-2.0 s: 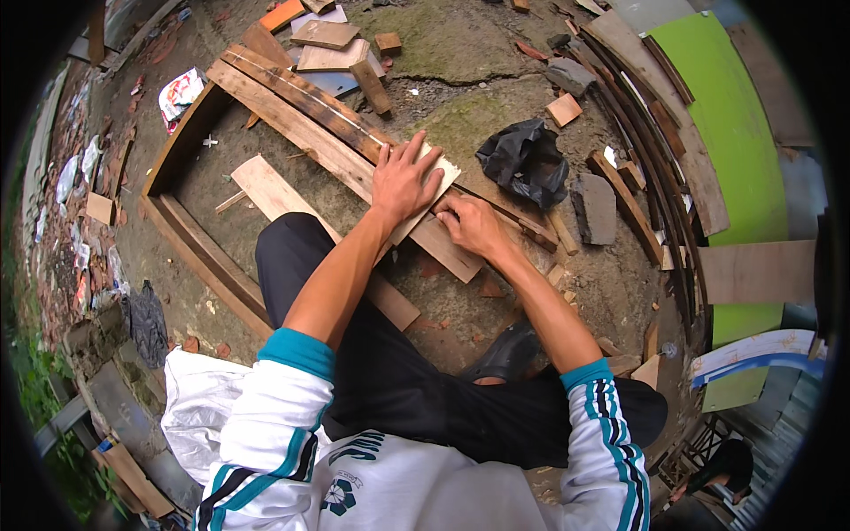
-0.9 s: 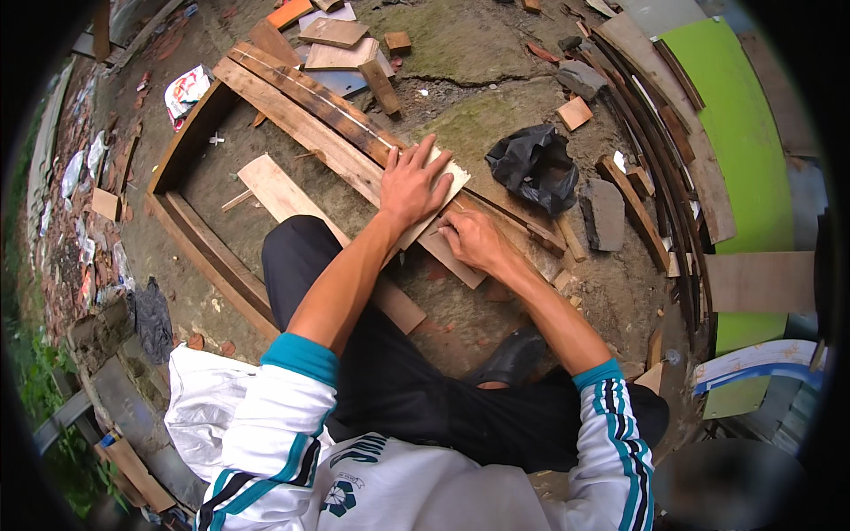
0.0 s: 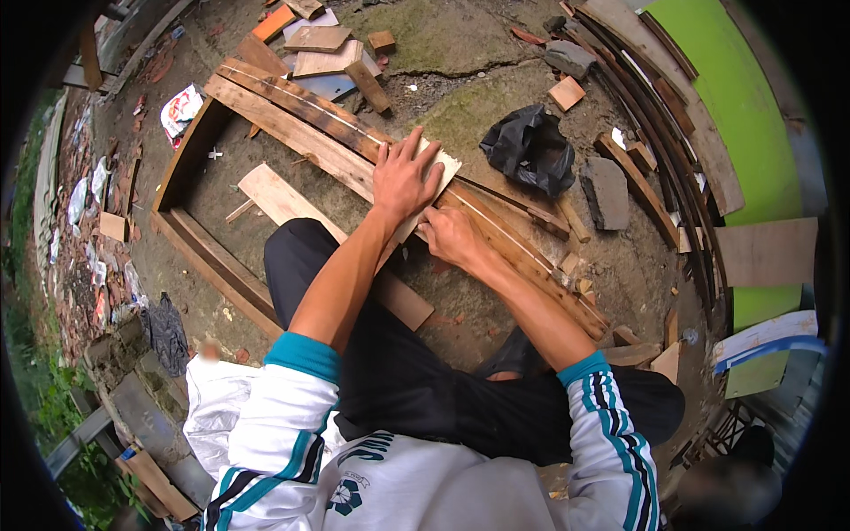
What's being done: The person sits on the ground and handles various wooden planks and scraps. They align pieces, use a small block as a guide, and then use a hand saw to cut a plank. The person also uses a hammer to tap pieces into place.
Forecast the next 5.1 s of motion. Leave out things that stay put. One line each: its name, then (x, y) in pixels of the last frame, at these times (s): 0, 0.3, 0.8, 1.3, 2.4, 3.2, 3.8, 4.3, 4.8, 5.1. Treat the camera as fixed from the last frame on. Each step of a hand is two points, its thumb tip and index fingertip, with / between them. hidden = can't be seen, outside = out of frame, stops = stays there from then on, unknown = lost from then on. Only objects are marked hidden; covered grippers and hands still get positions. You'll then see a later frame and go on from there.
long brown beam with a white streak: (372, 146) (372, 146) (372, 146) (372, 146) (372, 146) (429, 188) (411, 174) (424, 177) (433, 194) (433, 194)
small cream plywood guide piece: (425, 194) (424, 194) (418, 195) (384, 168) (429, 312) hidden hidden hidden (423, 298) (423, 298)
thin marking tool: (421, 227) (440, 200) (487, 171) (484, 190) (525, 204) (581, 294) (540, 276) (563, 254) (586, 181) (575, 188)
left hand: (441, 167)/(437, 143) (441, 166)/(437, 143) (443, 169)/(432, 138) (410, 148)/(384, 110) (457, 313)/(453, 280) (510, 213)/(504, 192) (502, 223)/(481, 181) (499, 217)/(478, 178) (524, 290)/(506, 245) (534, 322)/(499, 283)
right hand: (423, 225)/(428, 224) (442, 199)/(447, 198) (487, 173)/(489, 172) (487, 191)/(488, 188) (531, 210)/(525, 202) (584, 294)/(584, 290) (533, 275)/(545, 269) (558, 257)/(567, 243) (582, 186)/(585, 193) (575, 187)/(578, 194)

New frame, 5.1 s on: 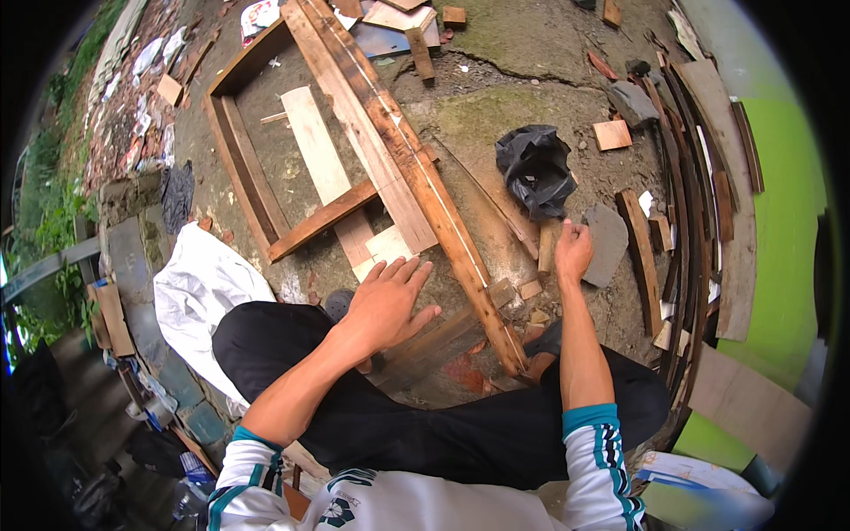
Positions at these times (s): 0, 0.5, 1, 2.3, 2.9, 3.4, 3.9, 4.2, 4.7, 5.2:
long pale wooden plank: (361, 133) (361, 133) (361, 133) (318, 143) (471, 342) (444, 361) (380, 417) (377, 446) (361, 450) (539, 275)
long brown beam with a white streak: (414, 166) (423, 174) (423, 177) (445, 247) (445, 247) (445, 247) (445, 247) (445, 247) (445, 247) (454, 235)
left hand: (435, 312)/(424, 263) (421, 382)/(397, 348) (436, 418)/(409, 387) (429, 398)/(389, 362) (397, 290)/(436, 255) (379, 315)/(410, 287) (313, 441)/(328, 388) (318, 481)/(314, 426) (343, 495)/(336, 442) (506, 314)/(463, 297)
right hand: (565, 221)/(568, 230) (446, 265)/(483, 243) (443, 255)/(483, 214) (353, 231)/(344, 169) (602, 405)/(597, 333) (585, 419)/(580, 397) (559, 406)/(583, 362) (532, 415)/(534, 391) (491, 436)/(500, 416) (627, 339)/(680, 314)

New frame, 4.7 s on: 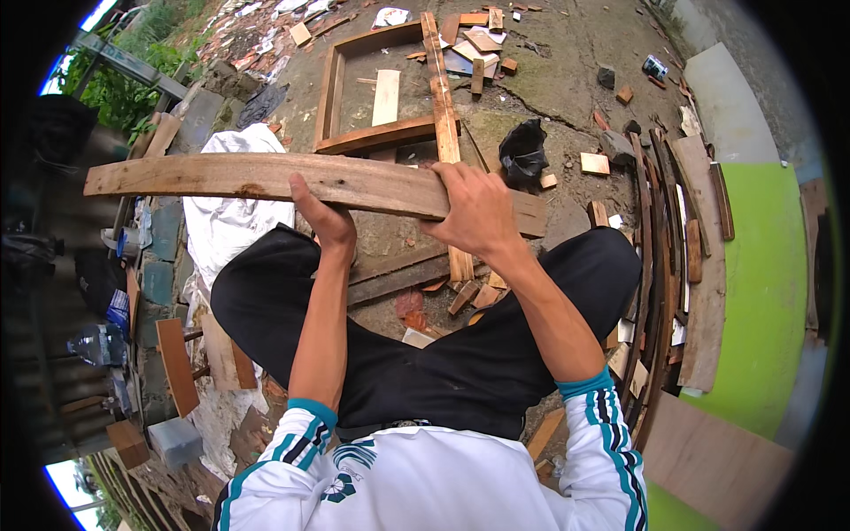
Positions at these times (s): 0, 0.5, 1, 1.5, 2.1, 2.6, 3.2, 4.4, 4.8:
long pale wooden plank: (325, 181) (484, 95) (550, 92) (507, 98) (503, 159) (541, 225) (541, 220) (567, 214) (566, 214)
long brown beam with a white streak: (446, 139) (451, 154) (434, 140) (328, 136) (341, 126) stops
dark weathered timber: (396, 276) (396, 276) (396, 276) (396, 276) (406, 259) (435, 257) (435, 254) (477, 259) (492, 249)
left hand: (292, 179)/(319, 154) (468, 203)/(441, 208) (451, 241)/(425, 242) (285, 220)/(273, 222) (407, 263)/(396, 250) (421, 292)/(414, 254) (421, 292)/(416, 249) (451, 287)/(463, 244) (471, 274)/(483, 228)
right hand: (426, 218)/(441, 166) (554, 184)/(589, 154) (595, 194)/(632, 174) (571, 190)/(602, 163) (594, 221)/(607, 182) (615, 282)/(627, 245) (613, 281)/(628, 242) (610, 258)/(626, 219) (613, 261)/(627, 226)

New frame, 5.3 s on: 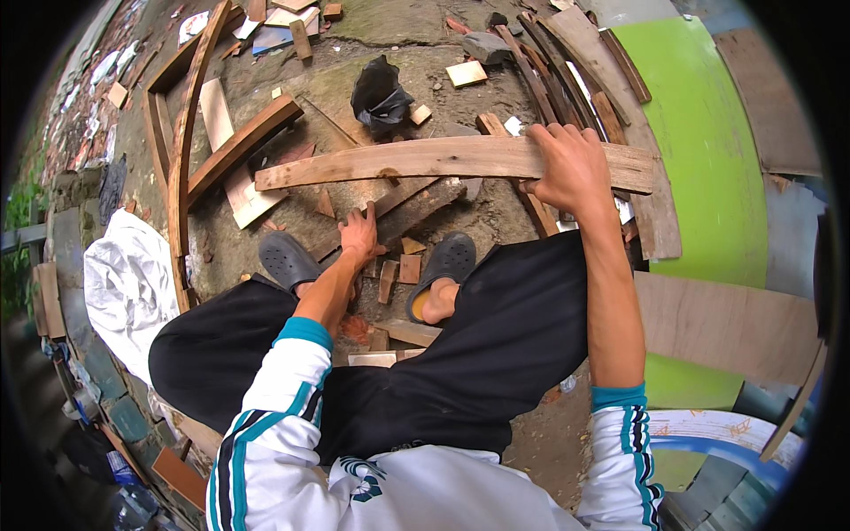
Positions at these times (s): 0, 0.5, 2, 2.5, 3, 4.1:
long pale wooden plank: (454, 157) (452, 161) (369, 223) stops
claw hammer with wooden handle: (394, 154) (394, 154) (394, 154) (394, 154) (394, 154) (440, 110)
dark weathered timber: (392, 215) (404, 219) (382, 242) stops
left hand: (383, 252)/(370, 203) (385, 255)/(374, 209) (328, 263)/(310, 235) (336, 260)/(312, 230) (345, 267)/(319, 228) (348, 253)/(321, 230)
right hand: (535, 184)/(536, 138) (540, 186)/(540, 139) (494, 186)/(504, 145) (479, 177)/(489, 157) (395, 177)/(408, 156) (453, 109)/(462, 107)

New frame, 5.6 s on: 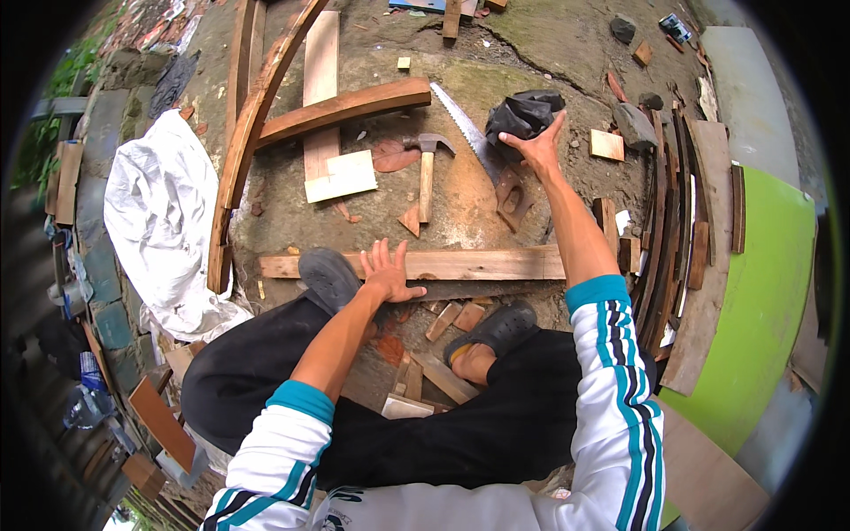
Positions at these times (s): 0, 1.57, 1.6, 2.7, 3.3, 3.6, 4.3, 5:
long pale wooden plank: (422, 264) (443, 261) (447, 260) (477, 247) (459, 257) (445, 259) (474, 234) (456, 257)
black plastic bag: (525, 117) (579, 129) stops
hand saw with wooden handle: (485, 153) (529, 144) (546, 147) (593, 256) (576, 247) stops
short brown wood block: (630, 255) (630, 255) (630, 255) (630, 255) (629, 250) (628, 252) (525, 280) hidden
left hand: (426, 295)/(399, 243) (417, 290)/(391, 238) (418, 290)/(392, 238) (443, 277)/(425, 228) (442, 285)/(425, 240) (442, 284)/(426, 240) (420, 261)/(431, 221) (406, 288)/(417, 247)
right hand: (498, 138)/(563, 114) (561, 175)/(558, 179) (576, 177)/(572, 182) (575, 312)/(590, 307) (616, 258)/(633, 255) (620, 262)/(634, 264) (520, 287)/(535, 279) (540, 289)/(545, 286)

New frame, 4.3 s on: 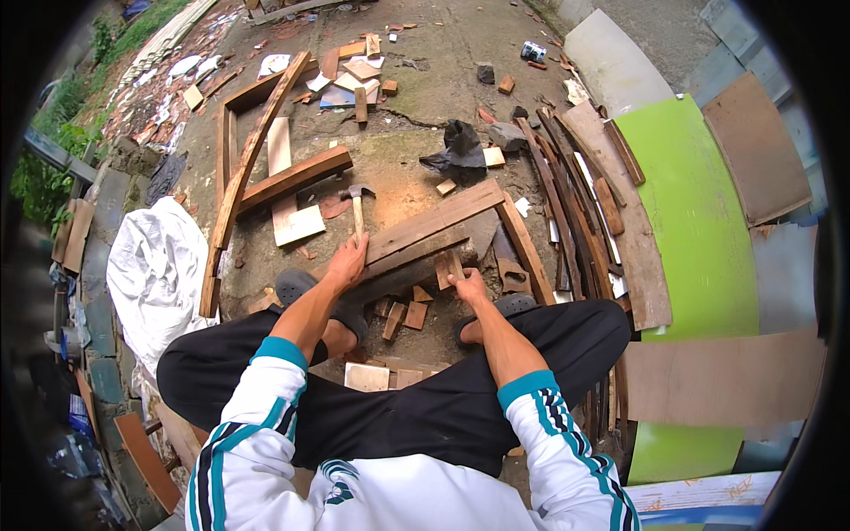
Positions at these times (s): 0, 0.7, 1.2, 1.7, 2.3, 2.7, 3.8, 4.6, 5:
long pale wooden plank: (396, 239) (390, 266) (392, 267) (395, 269) (387, 267) (385, 265) (386, 270) (395, 265) (396, 277)
short brown wood block: (449, 268) hidden hidden hidden hidden hidden hidden (403, 285) hidden
left hand: (361, 270)/(362, 236) (356, 299)/(358, 263) (401, 289)/(389, 249) (406, 291)/(401, 248) (369, 290)/(368, 264) (364, 288)/(363, 262) (369, 290)/(368, 264) (386, 292)/(379, 258) (387, 297)/(385, 268)
right hand: (448, 275)/(462, 271) (471, 281)/(478, 281) (495, 291)/(509, 281) (493, 291)/(505, 284) (392, 288)/(421, 273) (414, 285)/(420, 264) (405, 284)/(416, 281) (426, 284)/(429, 289) (410, 288)/(414, 284)

